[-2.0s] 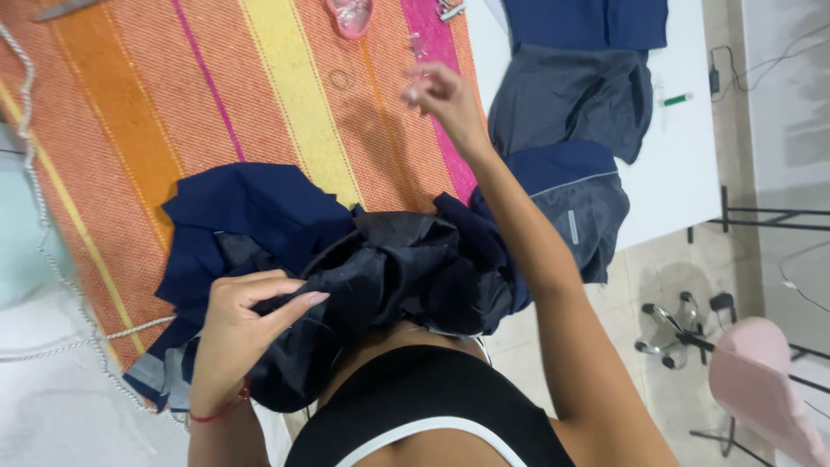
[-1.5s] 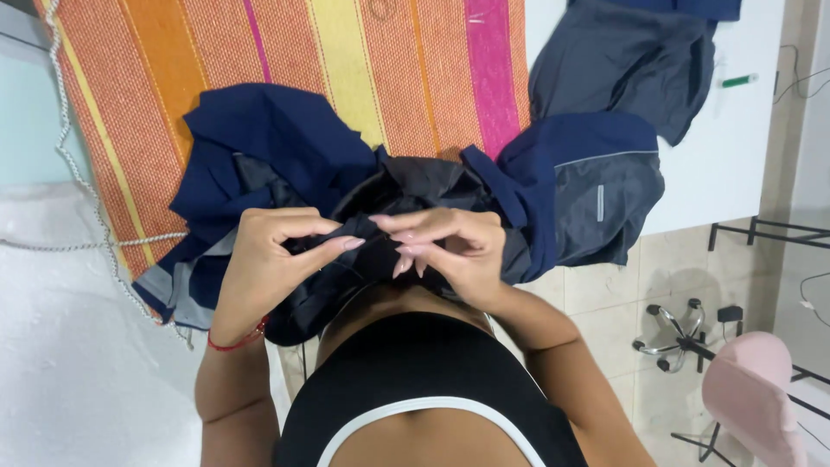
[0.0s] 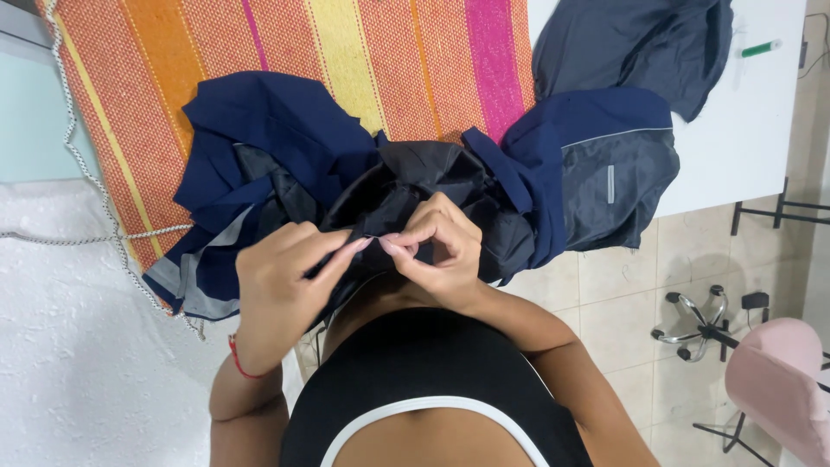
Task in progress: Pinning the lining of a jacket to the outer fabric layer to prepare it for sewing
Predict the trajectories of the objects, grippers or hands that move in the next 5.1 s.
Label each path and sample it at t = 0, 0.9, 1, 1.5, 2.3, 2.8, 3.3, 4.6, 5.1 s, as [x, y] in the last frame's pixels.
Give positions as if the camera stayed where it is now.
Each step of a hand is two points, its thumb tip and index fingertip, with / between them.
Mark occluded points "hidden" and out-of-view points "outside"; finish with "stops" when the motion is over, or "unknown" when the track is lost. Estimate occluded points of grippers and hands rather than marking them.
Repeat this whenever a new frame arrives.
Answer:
navy jacket with dark gray lining: [396, 197] [397, 199] [397, 198] [399, 201] [395, 209] [393, 218] [397, 208] [394, 213] [380, 208]
left hand: [357, 239]/[353, 237] [359, 237]/[362, 233] [357, 237]/[360, 236] [360, 244]/[358, 232] [345, 257]/[350, 255] [276, 276]/[309, 274] [355, 237]/[355, 209] [337, 252]/[342, 249] [334, 289]/[340, 281]
right hand: [382, 241]/[391, 236] [374, 232]/[382, 230] [377, 230]/[382, 228] [383, 236]/[388, 234] [442, 204]/[434, 199] [426, 255]/[406, 226] [414, 230]/[420, 209] [410, 254]/[431, 249] [407, 263]/[431, 253]

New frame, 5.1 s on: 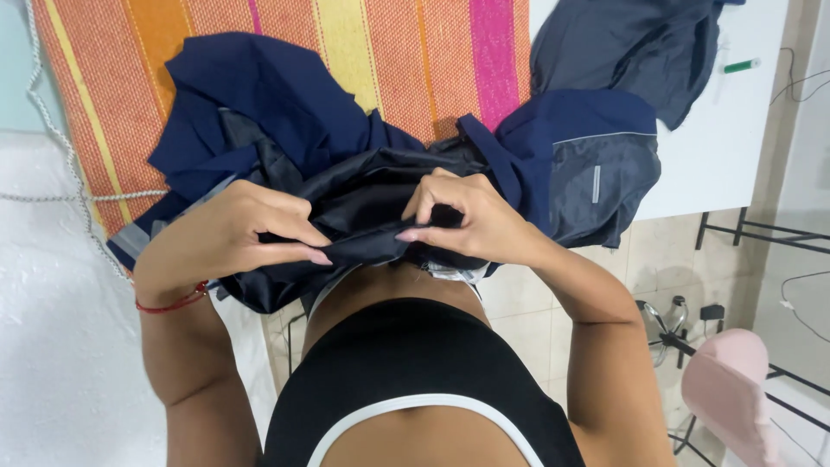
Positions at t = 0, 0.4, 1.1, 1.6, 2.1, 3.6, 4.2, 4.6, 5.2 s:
navy jacket with dark gray lining: [379, 182] [373, 179] [373, 177] [383, 167] [397, 165] [400, 182] [409, 185] [412, 182] [414, 180]
silver sewing pin: hidden hidden hidden hidden outside [384, 244] [391, 248] [386, 246] hidden
left hand: [325, 261]/[331, 254] [361, 258]/[352, 238] [370, 260]/[368, 250] [359, 228]/[355, 227] [354, 213]/[349, 215] [374, 223]/[381, 225] [380, 233]/[394, 236] [388, 228]/[395, 227] [381, 223]/[381, 209]
right hand: [403, 240]/[427, 232] [410, 248]/[416, 235] [411, 244]/[412, 237] [419, 171]/[415, 166] outside [386, 256]/[410, 230] [384, 251]/[414, 227] [387, 252]/[419, 235] [388, 248]/[414, 236]

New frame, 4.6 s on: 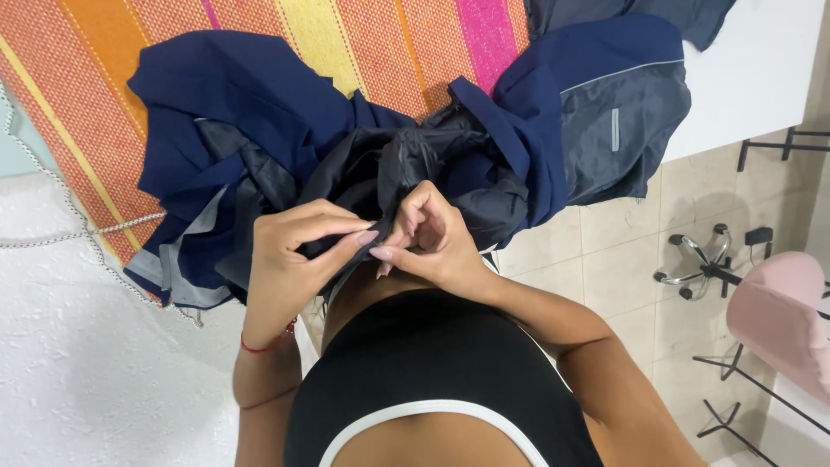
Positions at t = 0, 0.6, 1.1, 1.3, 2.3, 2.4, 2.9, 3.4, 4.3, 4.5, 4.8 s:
navy jacket with dark gray lining: [389, 175] [391, 173] [396, 174] [395, 172] [372, 173] [368, 173] [366, 169] [367, 163] [361, 161] stops
left hand: [370, 231]/[377, 230] [363, 227]/[360, 211] [345, 251]/[352, 233] [339, 257]/[361, 237] [366, 226]/[365, 218] [366, 224]/[371, 219] [358, 225]/[355, 212] [373, 228]/[357, 205] [336, 190]/[337, 192] stops
right hand: [376, 254]/[408, 230] [374, 251]/[401, 234] [401, 239]/[399, 233] [398, 233]/[389, 216] [382, 214]/[385, 210] [381, 211]/[377, 210] [376, 204]/[381, 202] [378, 201]/[382, 200] outside outside outside

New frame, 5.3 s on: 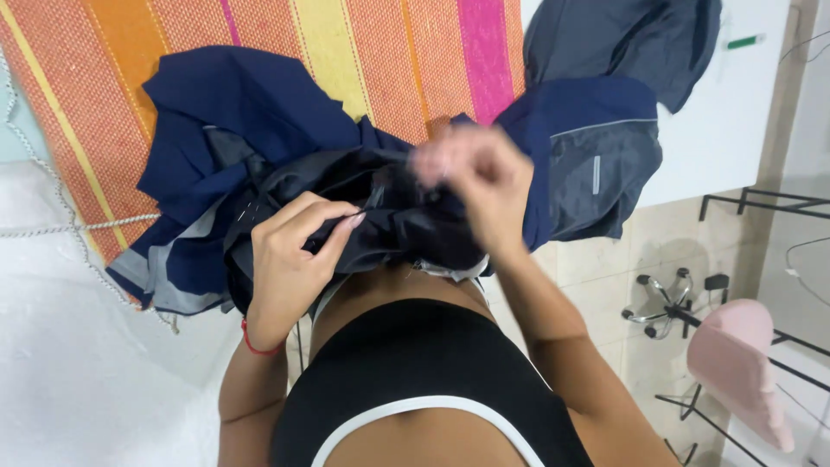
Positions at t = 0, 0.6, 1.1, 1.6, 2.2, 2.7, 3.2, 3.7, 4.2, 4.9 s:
navy jacket with dark gray lining: [370, 192] [400, 199] [415, 190] [425, 189] [434, 196] [435, 201] [436, 203] [435, 202] [430, 199] [428, 196]
silver sewing pin: [416, 87] [369, 233] [383, 246] [375, 251] hidden hidden hidden hidden hidden hidden
left hand: [355, 213]/[361, 213] [364, 218]/[368, 221] [382, 240]/[388, 245] [383, 235]/[382, 238] [373, 241]/[374, 247] [375, 252]/[374, 254] [375, 226]/[377, 223] [421, 243]/[420, 238] [422, 233]/[422, 240] [422, 232]/[428, 241]
right hand: [429, 157]/[440, 144] [375, 241]/[379, 226] [378, 247]/[404, 222] [377, 256]/[408, 233] [438, 253]/[453, 241] [435, 267]/[449, 230] [439, 247]/[436, 240] [451, 241]/[456, 227] [440, 251]/[445, 247] [435, 250]/[442, 245]

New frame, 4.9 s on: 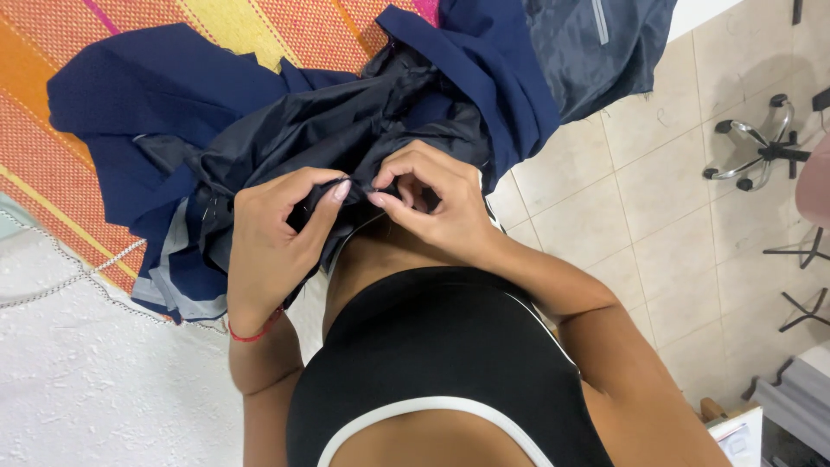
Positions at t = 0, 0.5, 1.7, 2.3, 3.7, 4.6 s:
left hand: [340, 178]/[354, 185] [365, 201]/[358, 192] [360, 227]/[361, 220] [356, 224]/[342, 209] [395, 234]/[366, 228] [320, 246]/[336, 245]
right hand: [372, 192]/[377, 184] [361, 195]/[376, 177] [375, 219]/[377, 216] [375, 222]/[385, 220] [384, 224]/[384, 214] [402, 235]/[392, 231]

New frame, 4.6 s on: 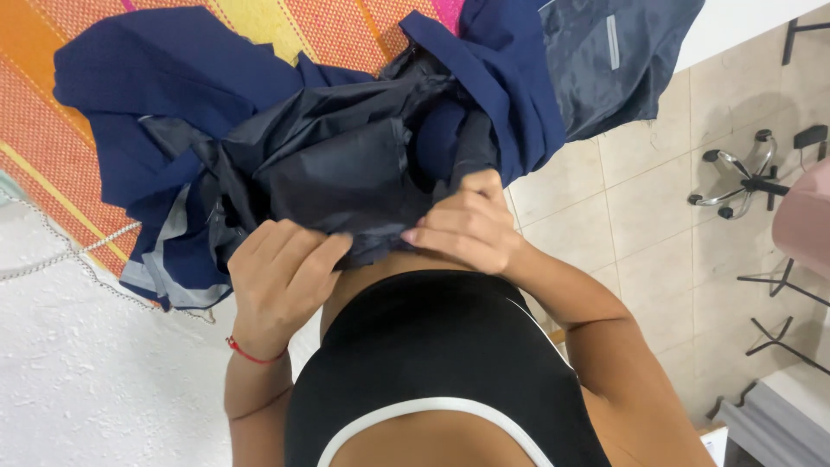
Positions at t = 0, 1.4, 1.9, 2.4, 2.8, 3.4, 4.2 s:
navy jacket with dark gray lining: [344, 140] [329, 152] [293, 115] [294, 117] [307, 141] [340, 135] [338, 130]
silver sewing pin: hidden hidden hidden outside outside [354, 197] [356, 196]
left hand: [334, 244]/[348, 244] [363, 214]/[352, 216] [343, 182]/[333, 183] [343, 178]/[338, 178] [334, 161]/[329, 161] [351, 182]/[349, 181] [352, 183]/[353, 173]
right hand: [416, 239]/[404, 235] outside outside outside [357, 122]/[367, 120] [364, 204]/[387, 166] [359, 204]/[385, 185]

